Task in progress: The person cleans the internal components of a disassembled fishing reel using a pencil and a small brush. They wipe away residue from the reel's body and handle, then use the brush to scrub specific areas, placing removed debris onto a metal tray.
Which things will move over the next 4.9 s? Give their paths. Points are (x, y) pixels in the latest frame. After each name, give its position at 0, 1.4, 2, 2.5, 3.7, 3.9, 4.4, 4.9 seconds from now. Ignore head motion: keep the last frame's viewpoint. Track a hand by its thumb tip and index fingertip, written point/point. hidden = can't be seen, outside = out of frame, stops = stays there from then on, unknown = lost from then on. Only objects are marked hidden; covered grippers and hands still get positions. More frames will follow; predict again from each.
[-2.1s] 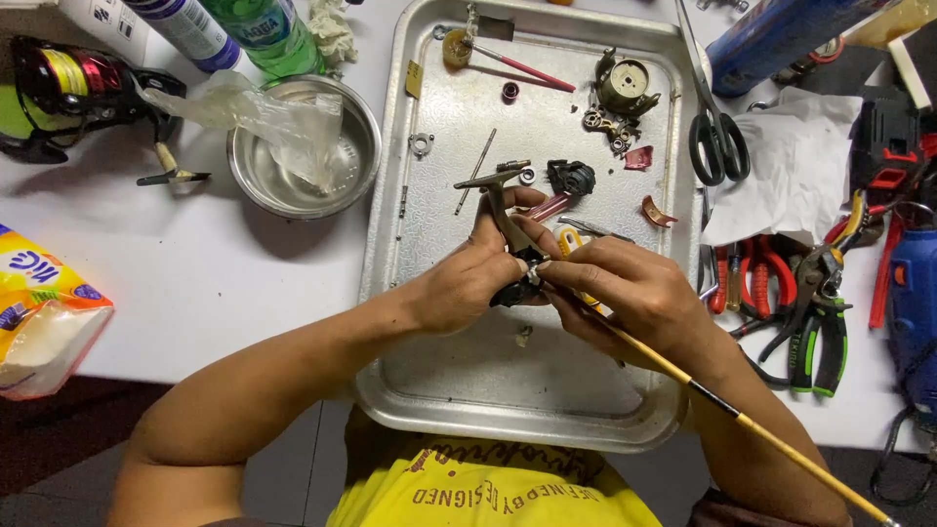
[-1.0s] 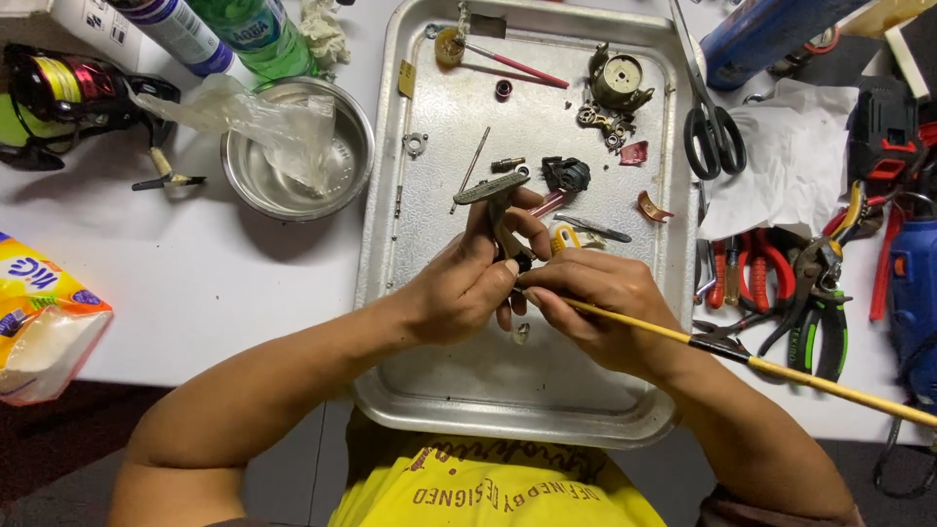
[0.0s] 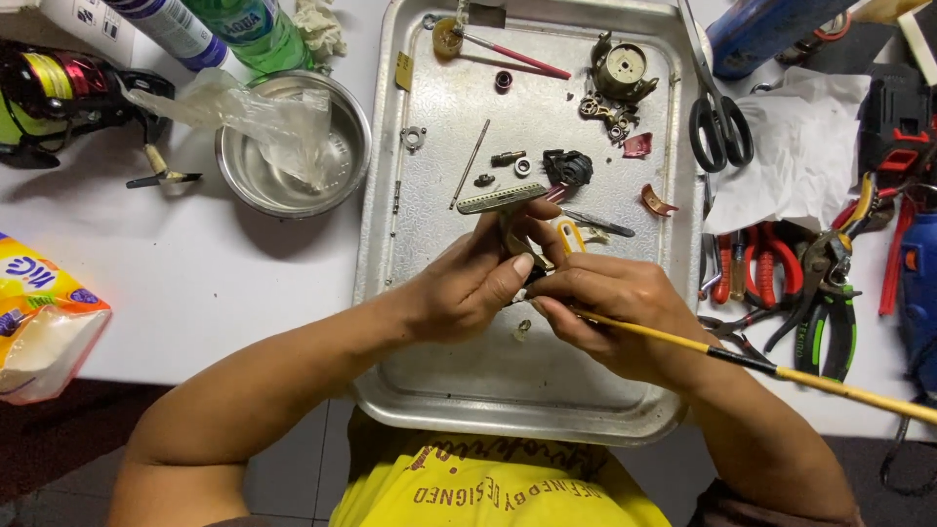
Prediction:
fishing reel body with gold stem: (517, 246) (509, 240) (492, 251) (491, 250) (513, 258) (513, 258) (522, 241) (523, 241)
long yellow paintbrush with black tape: (738, 360) (795, 269) (771, 302) (747, 360) (731, 371) (723, 378) (749, 319) (716, 350)
small white tissue wad: (520, 294) (556, 267) (547, 248) (545, 251) (519, 279) (519, 277) (521, 268) (514, 262)
left hand: (525, 256)/(556, 208) (542, 275)/(557, 243) (537, 254)/(545, 236) (537, 254)/(544, 239) (519, 216)/(560, 222) (519, 217)/(561, 223) (525, 280)/(557, 212) (523, 274)/(559, 211)
right hand: (539, 295)/(530, 295) (593, 263)/(569, 267) (576, 248)/(557, 240) (580, 280)/(570, 238) (541, 293)/(532, 285) (540, 289)/(528, 282) (562, 273)/(569, 284) (540, 288)/(552, 274)

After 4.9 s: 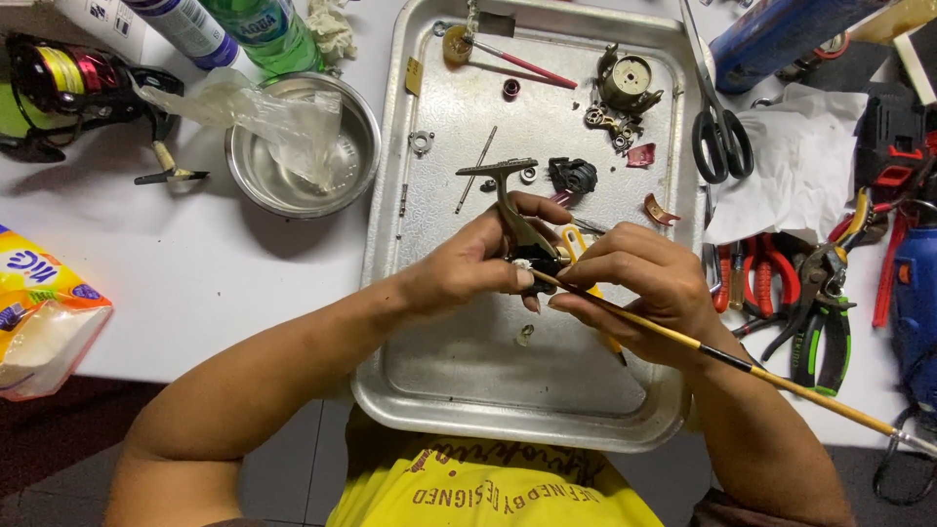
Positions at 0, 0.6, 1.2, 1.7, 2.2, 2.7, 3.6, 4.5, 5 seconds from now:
long yellow paintbrush with black tape: (720, 356) (708, 392) (728, 394) (741, 379) (724, 386) (805, 329) (785, 316) (725, 396) (740, 395)
small white tissue wad: (521, 266) (527, 271) (526, 277) (536, 268) (531, 275) (549, 271) (533, 276) stops
left hand: (530, 278)/(566, 218) (531, 279)/(569, 210) (509, 299)/(570, 205) (508, 288)/(562, 186) (517, 302)/(565, 186) (510, 290)/(551, 166) (543, 289)/(574, 173) (531, 277)/(557, 163) (533, 280)/(551, 159)
right hand: (548, 293)/(560, 278) (552, 295)/(560, 301) (556, 295)/(570, 309) (559, 282)/(570, 291) (549, 290)/(557, 295) (595, 281)/(605, 282) (574, 290)/(585, 288) (548, 293)/(555, 292) (556, 296)/(565, 291)

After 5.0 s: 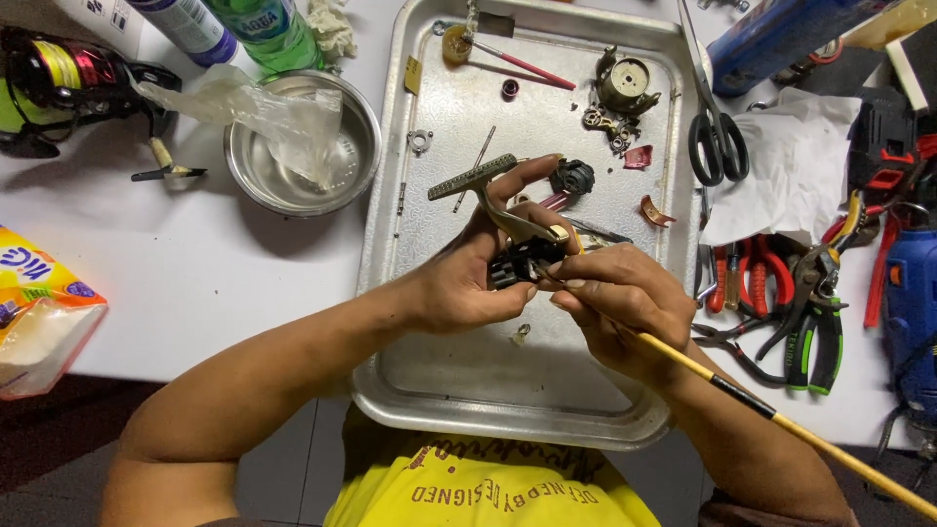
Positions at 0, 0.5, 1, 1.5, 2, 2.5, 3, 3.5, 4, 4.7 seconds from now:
long yellow paintbrush with black tape: (738, 394) (763, 326) (749, 370) (763, 360) (760, 349) (780, 323) (763, 374) (747, 363) (789, 321) (775, 339)
left hand: (532, 280)/(551, 160) (529, 283)/(550, 172) (534, 280)/(554, 166) (538, 281)/(558, 169) (537, 279)/(557, 171) (533, 274)/(551, 167) (534, 270)/(550, 166) (531, 269)/(544, 159) (536, 285)/(546, 162) (536, 280)/(562, 213)
right hand: (557, 296)/(565, 291) (561, 280)/(570, 282) (563, 289)/(568, 285) (566, 285)/(571, 281) (564, 282)/(570, 277) (575, 287)/(582, 280) (571, 290)/(582, 285) (562, 285)/(564, 278) (598, 276)/(602, 272) (576, 291)/(590, 289)

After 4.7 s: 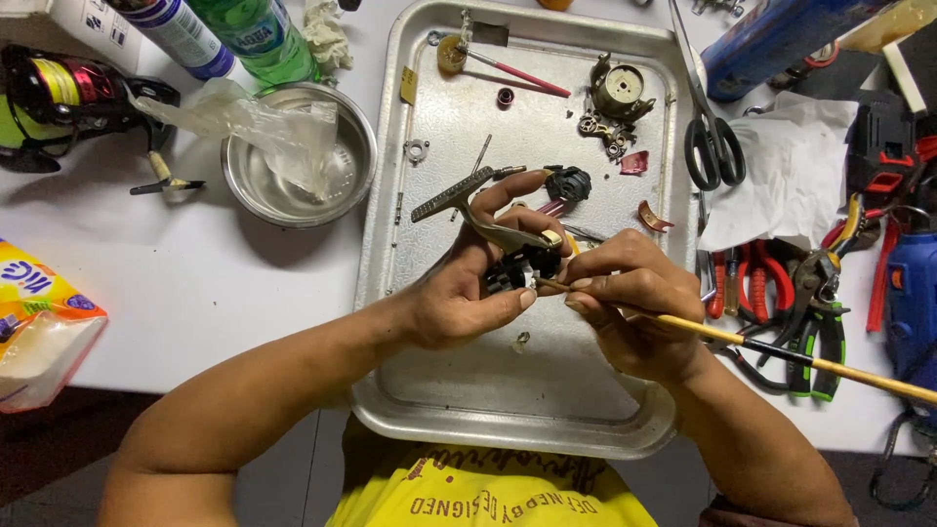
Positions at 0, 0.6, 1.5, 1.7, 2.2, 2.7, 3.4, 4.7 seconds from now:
long yellow paintbrush with black tape: (770, 348) (776, 289) (785, 238) (790, 299) (721, 407) (729, 414) (734, 408) (828, 322)
small white tissue wad: (529, 280) (530, 278) (552, 273) (543, 283) (525, 279) (526, 283) (526, 286) (488, 326)
left hand: (530, 289)/(555, 222) (517, 294)/(557, 237) (505, 304)/(541, 168) (510, 305)/(545, 172) (511, 304)/(567, 232) (510, 305)/(567, 236) (515, 312)/(567, 201) (484, 308)/(556, 176)
right hand: (571, 300)/(584, 297) (576, 287)/(588, 288) (614, 267)/(617, 267) (594, 292)/(598, 290) (547, 314)/(558, 297) (551, 317)/(559, 303) (551, 319)/(558, 304) (616, 329)/(620, 310)

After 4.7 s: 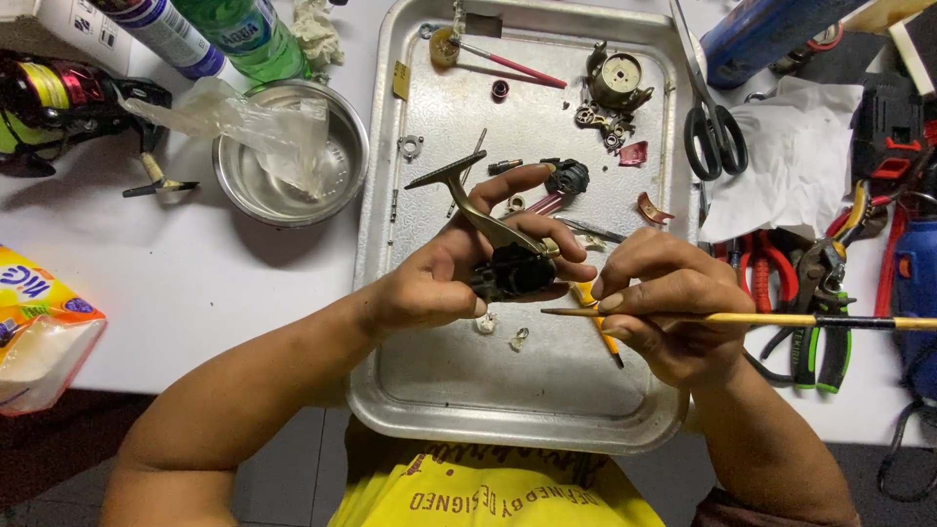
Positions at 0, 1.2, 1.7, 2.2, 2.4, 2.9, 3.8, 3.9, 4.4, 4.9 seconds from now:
fishing reel body with gold stem: (515, 259) (516, 244) (501, 208) (509, 201) (509, 198) (510, 205) (490, 184) (487, 188) (481, 223) (490, 254)
long yellow paintbrush with black tape: (820, 321) (807, 314) (800, 136) (679, 101) (660, 113) (636, 130) stops
small white tissue wad: (485, 324) (485, 324) (485, 324) (485, 324) (485, 324) (485, 324) (485, 324) (485, 324) (547, 306) (545, 272)
left hand: (476, 306)/(547, 170) (489, 293)/(538, 160) (482, 254)/(503, 133) (500, 248)/(513, 139) (499, 247)/(509, 136) (502, 253)/(516, 143) (487, 221)/(484, 124) (487, 222)/(482, 127) (514, 245)/(525, 209) (542, 283)/(547, 272)
right hand: (610, 326)/(613, 307) (602, 304)/(609, 289) (636, 210)/(641, 252) (625, 219)/(666, 241) (625, 226)/(677, 252) (615, 222)/(658, 247) (513, 322)/(506, 307) (502, 333)/(493, 317) (552, 308)/(548, 302) (554, 276)/(553, 268)

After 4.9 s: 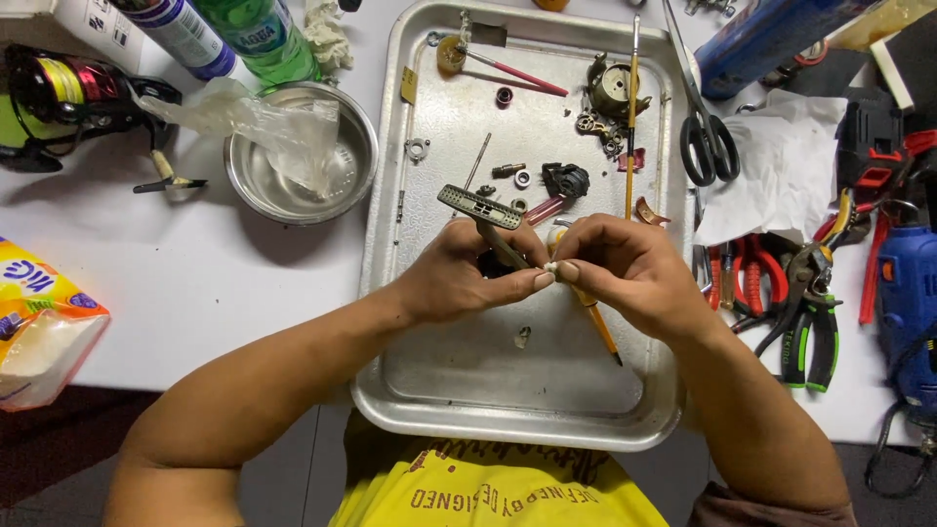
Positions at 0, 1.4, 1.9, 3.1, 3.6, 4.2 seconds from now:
fishing reel body with gold stem: (501, 250) (529, 250) (532, 247) (542, 261) (538, 260) (539, 248)
left hand: (551, 278)/(556, 268) (521, 302)/(571, 206) (518, 297)/(575, 199) (533, 296)/(571, 191) (530, 306)/(571, 195) (527, 296)/(560, 183)
right hand: (560, 273)/(559, 265) (540, 271)/(530, 270) (565, 278)/(553, 280) (570, 288)/(550, 291) (556, 281)/(547, 289) (578, 280)/(560, 289)

